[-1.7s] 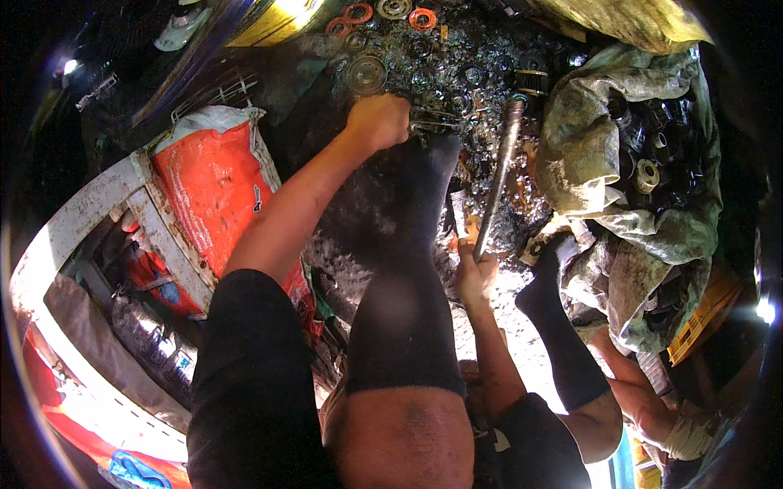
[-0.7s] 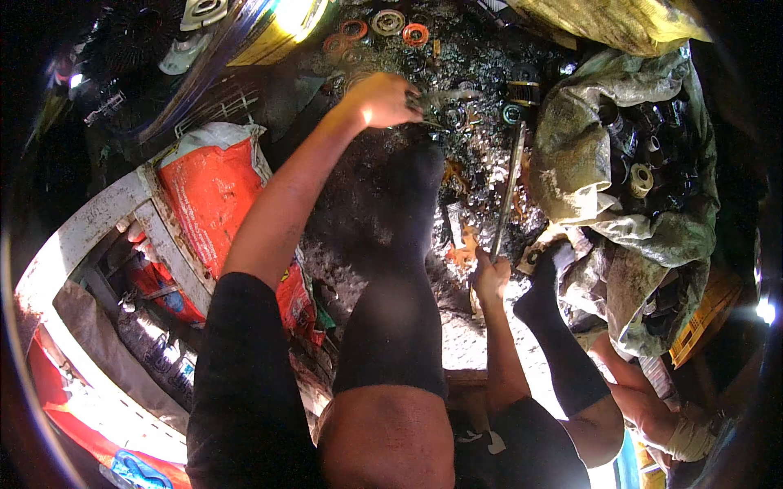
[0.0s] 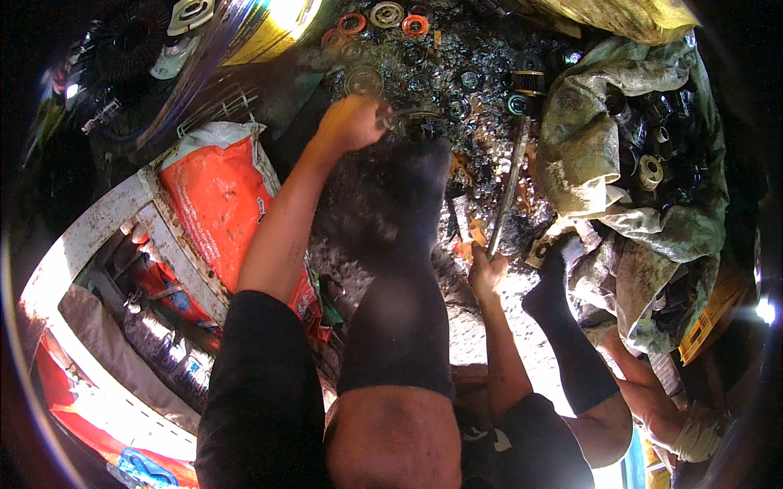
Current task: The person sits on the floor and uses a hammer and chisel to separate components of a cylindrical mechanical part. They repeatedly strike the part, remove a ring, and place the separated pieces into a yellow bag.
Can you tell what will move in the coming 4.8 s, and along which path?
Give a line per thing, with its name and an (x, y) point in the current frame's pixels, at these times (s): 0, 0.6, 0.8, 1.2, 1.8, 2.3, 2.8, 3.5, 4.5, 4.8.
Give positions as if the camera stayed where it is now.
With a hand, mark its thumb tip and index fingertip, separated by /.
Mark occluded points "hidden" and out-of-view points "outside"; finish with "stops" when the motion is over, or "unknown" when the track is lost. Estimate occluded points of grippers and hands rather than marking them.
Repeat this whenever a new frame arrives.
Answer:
metal pipe used as a hammer: (509, 189) (498, 171) (495, 179) (541, 209) (518, 176) (475, 169) (469, 157) (521, 159) hidden hidden
chisel blade with a yellowish handle: (394, 117) (404, 128) (402, 127) (406, 125) (405, 124) (403, 120) (403, 118) (381, 85) hidden hidden
cylindrical filter with orange pleats: (425, 126) (425, 126) (425, 126) (425, 126) (425, 126) (425, 126) (425, 126) (425, 126) (623, 203) outside
small metal centre tube: hidden hidden hidden hidden hidden hidden hidden hidden (624, 192) (651, 456)
left hand: (385, 128)/(386, 113) (384, 140)/(379, 132) (384, 139)/(379, 130) (383, 135)/(379, 128) (380, 132)/(379, 128) (384, 130)/(385, 125) (382, 127)/(383, 120) (399, 110)/(374, 98) (533, 223)/(580, 223) outside
right hand: (475, 245)/(474, 258) (465, 229)/(464, 247) (462, 225)/(464, 242) (476, 222)/(472, 242) (471, 218)/(467, 236) (462, 217)/(467, 235) (468, 210)/(472, 230) (523, 207)/(534, 221) (532, 228)/(556, 207) outside/(694, 415)

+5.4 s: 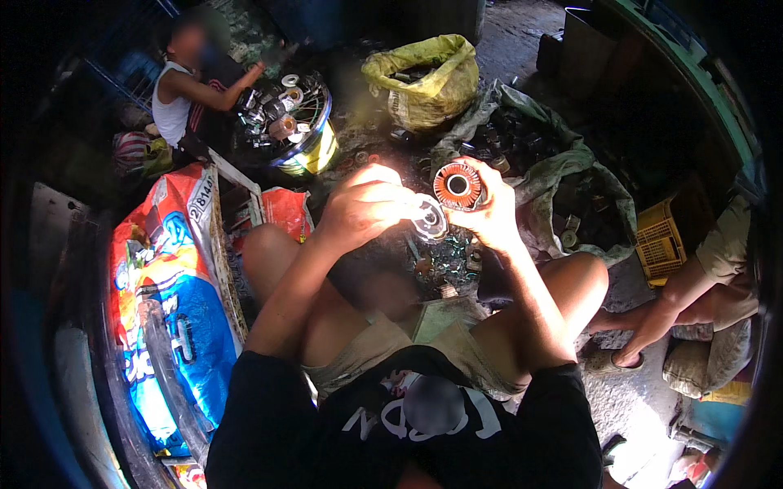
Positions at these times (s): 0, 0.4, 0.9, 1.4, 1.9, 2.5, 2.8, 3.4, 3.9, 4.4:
cylindrical filter with orange pleats: (459, 187) (464, 177) (445, 165) (413, 158) (429, 159) (450, 147) (448, 145) (437, 157) (424, 179) (434, 171)
round silver end cap: (426, 218) (425, 206) (409, 181) (381, 184) (392, 185) (386, 194) hidden hidden hidden hidden
small metal centre tube: (458, 185) (463, 176) (444, 164) (411, 156) (426, 158) (450, 145) (445, 143) (423, 147) (367, 157) hidden
left hand: (404, 214)/(416, 207) (404, 202)/(412, 195) (393, 192)/(397, 191) (360, 190)/(366, 177) (379, 186)/(390, 186) (377, 194)/(382, 185) (390, 184)/(387, 171) (410, 157)/(409, 152) (367, 156)/(374, 153) (400, 132)/(401, 130)
right hand: (445, 210)/(462, 162) (444, 203)/(459, 156) (441, 185)/(451, 136) (406, 184)/(414, 141) (420, 178)/(434, 135) (433, 167)/(457, 130) (432, 163)/(456, 128) (418, 183)/(434, 139) (419, 203)/(421, 160) (424, 195)/(431, 157)

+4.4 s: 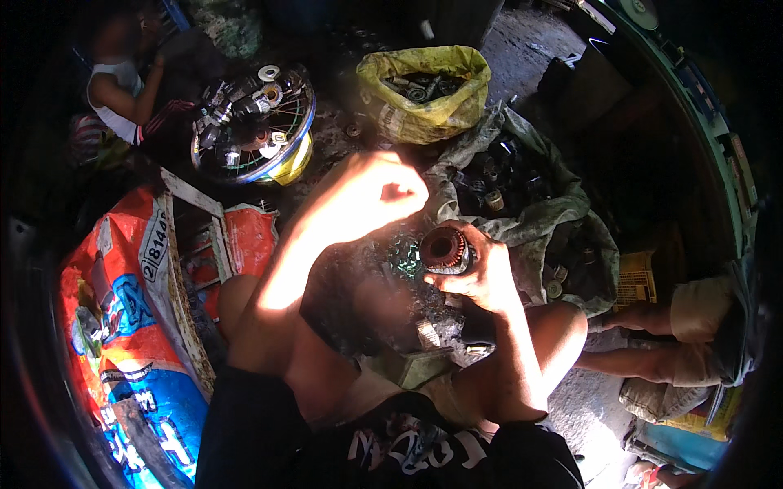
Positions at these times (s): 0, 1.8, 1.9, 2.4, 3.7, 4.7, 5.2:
cylindrical filter with orange pleats: (447, 249) (448, 268) (439, 263) (428, 253) (423, 238) (401, 225) (401, 231)
left hand: (417, 203)/(417, 197) (427, 294)/(414, 287) (420, 289)/(409, 283) (411, 255)/(403, 256) (391, 204)/(395, 194) (398, 301)/(411, 183) (413, 286)/(414, 192)
right hand: (433, 280)/(445, 229) (442, 292)/(437, 241) (440, 284)/(433, 235) (412, 270)/(428, 232) (400, 257)/(421, 225) (375, 251)/(392, 206) (376, 252)/(398, 201)

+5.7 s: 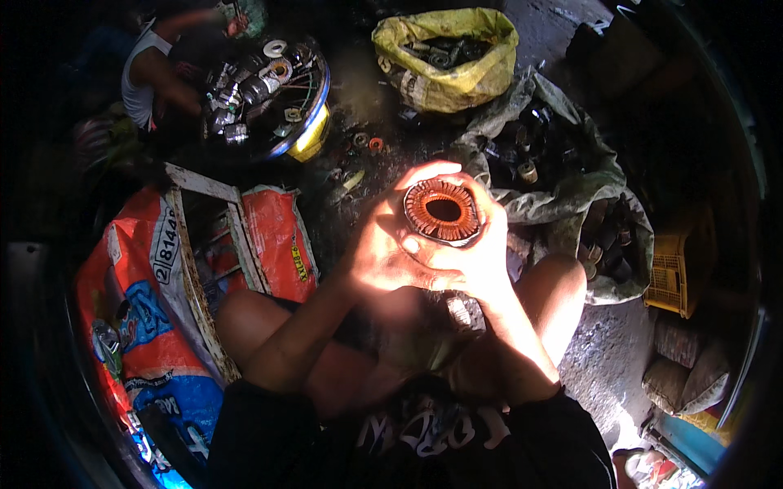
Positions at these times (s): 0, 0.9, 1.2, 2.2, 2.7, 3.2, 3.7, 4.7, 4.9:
cylindrical filter with orange pleats: (442, 211) (426, 225) (426, 235) (426, 225) (431, 229) (439, 225) (440, 223) (430, 219) (427, 220)
left hand: (455, 291)/(450, 173) (454, 297)/(446, 176) (448, 325)/(448, 183) (408, 256)/(413, 236) (417, 262)/(414, 248) (423, 264)/(428, 233) (423, 260)/(425, 232) (419, 240)/(413, 225) (420, 235)/(412, 224)
right hand: (410, 244)/(434, 177) (418, 263)/(432, 189) (425, 275)/(426, 195) (414, 260)/(414, 190) (413, 268)/(422, 196) (423, 258)/(428, 188) (426, 253)/(435, 185) (429, 247)/(425, 181) (426, 247)/(422, 181)

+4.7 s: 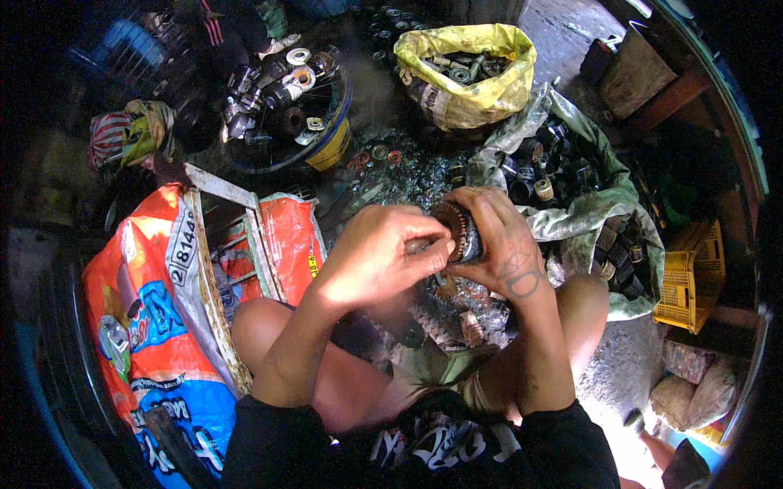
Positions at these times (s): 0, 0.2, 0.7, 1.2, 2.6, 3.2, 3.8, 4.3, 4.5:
cylindrical filter with orange pleats: (456, 232) (454, 233) (451, 231) (451, 229) (452, 232) (458, 220) (474, 234) (465, 222) (438, 216)
left hand: (447, 252)/(440, 238) (448, 248)/(439, 237) (448, 244)/(434, 247) (451, 245)/(439, 242) (447, 225)/(442, 230) (448, 222)/(449, 225) (448, 262)/(454, 240) (435, 242)/(441, 217) (411, 220)/(417, 209)
right hand: (453, 260)/(454, 195) (450, 260)/(450, 195) (441, 263)/(448, 197) (448, 250)/(459, 196) (452, 251)/(460, 193) (444, 248)/(465, 188) (460, 264)/(465, 212) (444, 259)/(464, 223) (439, 246)/(458, 219)

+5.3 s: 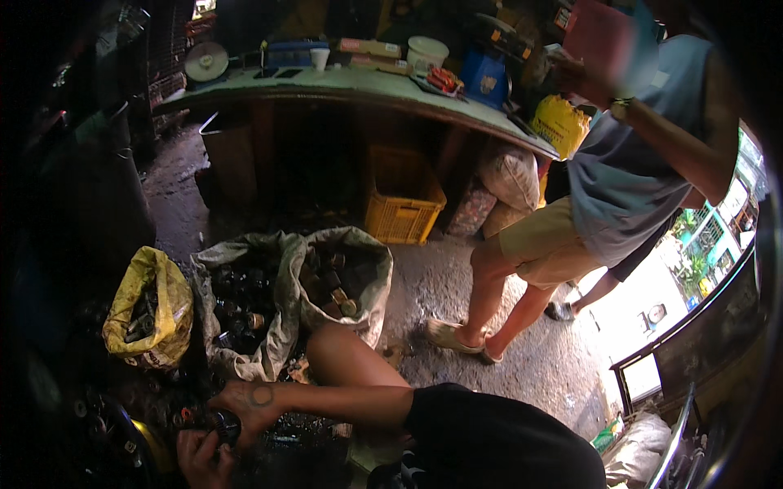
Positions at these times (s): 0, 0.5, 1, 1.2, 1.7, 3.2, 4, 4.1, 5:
cylindrical filter with orange pleats: (215, 424) (210, 427) (202, 429) (203, 425) (218, 418) (224, 410) (233, 403) (234, 401) hidden
left hand: (225, 446)/(214, 434) (218, 454)/(198, 442) (201, 443)/(196, 445) (199, 441)/(194, 441) (201, 417)/(203, 418) (222, 415)/(225, 419) (229, 407)/(233, 410) (230, 405)/(234, 409) (242, 396)/(245, 396)
right hand: (248, 449)/(222, 419) (227, 447)/(195, 409) (223, 444)/(183, 406) (223, 443)/(193, 408) (245, 432)/(208, 401) (244, 424)/(213, 391) (248, 410)/(228, 385) (249, 409)/(229, 382) (242, 384)/(233, 369)

